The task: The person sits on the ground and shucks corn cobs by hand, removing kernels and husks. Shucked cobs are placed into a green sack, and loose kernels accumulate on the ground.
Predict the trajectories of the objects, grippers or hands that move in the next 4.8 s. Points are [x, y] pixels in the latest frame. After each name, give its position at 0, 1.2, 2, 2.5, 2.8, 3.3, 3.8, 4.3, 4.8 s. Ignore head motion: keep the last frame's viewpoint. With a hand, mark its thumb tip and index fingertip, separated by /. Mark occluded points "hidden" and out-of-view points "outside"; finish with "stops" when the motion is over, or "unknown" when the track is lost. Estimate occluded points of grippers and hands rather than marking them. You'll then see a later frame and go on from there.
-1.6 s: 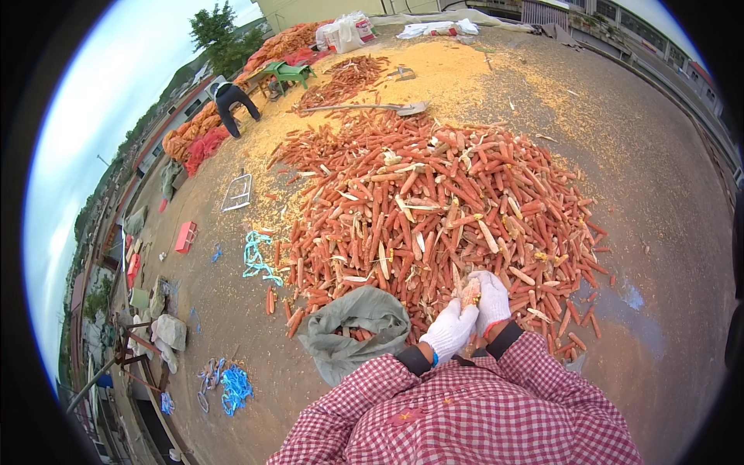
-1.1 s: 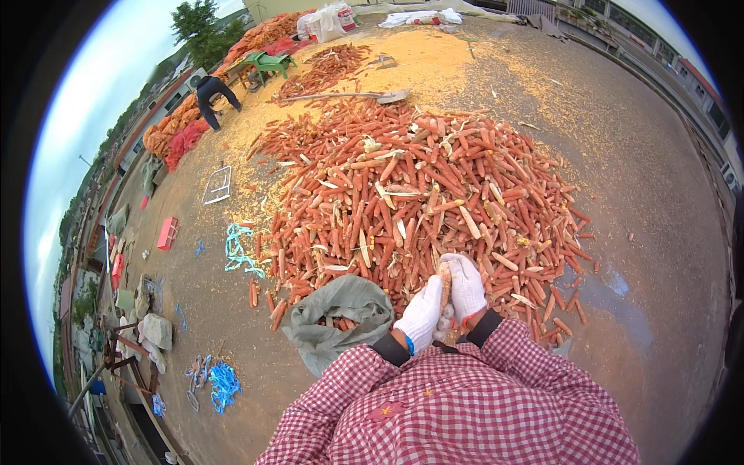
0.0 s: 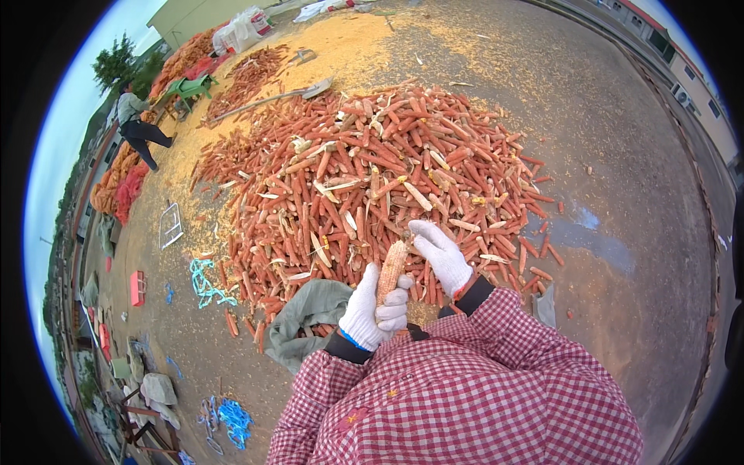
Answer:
pale reddish corn cob: [392, 272] [401, 298] [410, 270] [413, 276] [410, 275] [430, 287] [446, 268] [447, 285] [417, 310]
left hand: [370, 263]/[404, 280] [388, 279]/[418, 301] [377, 265]/[399, 269] [390, 264]/[399, 257] [391, 265]/[399, 254] [411, 253]/[425, 248] [423, 257]/[427, 245] [429, 253]/[443, 245] [405, 313]/[402, 306]
right hand: [417, 239]/[410, 224] [420, 245]/[405, 253] [434, 260]/[438, 253] [418, 292]/[420, 262] [416, 292]/[418, 262] [443, 282]/[419, 294] [447, 285]/[457, 257] [453, 281]/[437, 289] [431, 315]/[422, 293]

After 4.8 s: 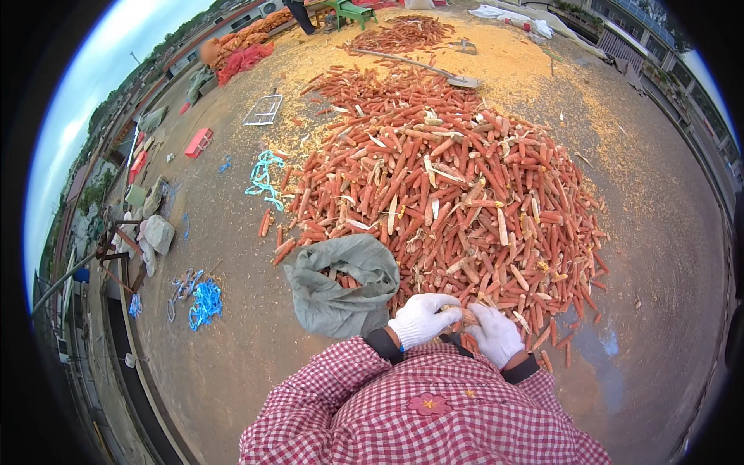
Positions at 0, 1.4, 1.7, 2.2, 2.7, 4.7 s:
left hand: [456, 312]/[454, 305] [295, 429]/[299, 432] [209, 380]/[212, 382] [191, 317]/[193, 320] [175, 248]/[178, 252] [255, 72]/[254, 79]
right hand: [469, 328]/[474, 306] [463, 322]/[467, 316] [334, 308]/[343, 307] [296, 266]/[302, 266] [224, 177]/[228, 178] [317, 49]/[319, 51]

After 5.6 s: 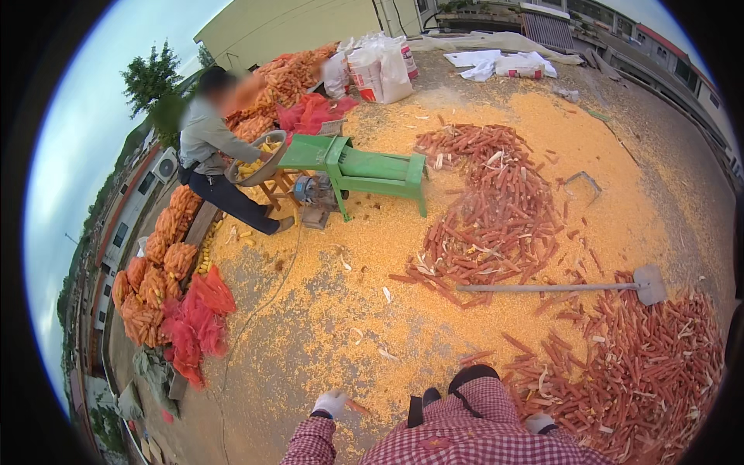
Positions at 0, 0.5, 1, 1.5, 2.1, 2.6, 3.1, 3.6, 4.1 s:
long wooden-handled shovel: [570, 287] [570, 287] [570, 287] [570, 287] [570, 287] [600, 298] [573, 311] [518, 272] [477, 222]
left hand: [345, 395]/[343, 395] [373, 347]/[369, 349] [371, 306]/[372, 312] [356, 251]/[355, 257] [466, 241]/[459, 240] [557, 261]/[548, 263] [570, 219]/[550, 222] [407, 117]/[409, 111] [321, 114]/[324, 104]
right hand: [526, 421]/[526, 425] [535, 331]/[535, 333] [529, 290]/[530, 294] [535, 289]/[536, 295] [530, 383]/[531, 389] [564, 386]/[565, 388] [618, 259]/[610, 265] [555, 220]/[552, 223] [474, 166]/[470, 170]

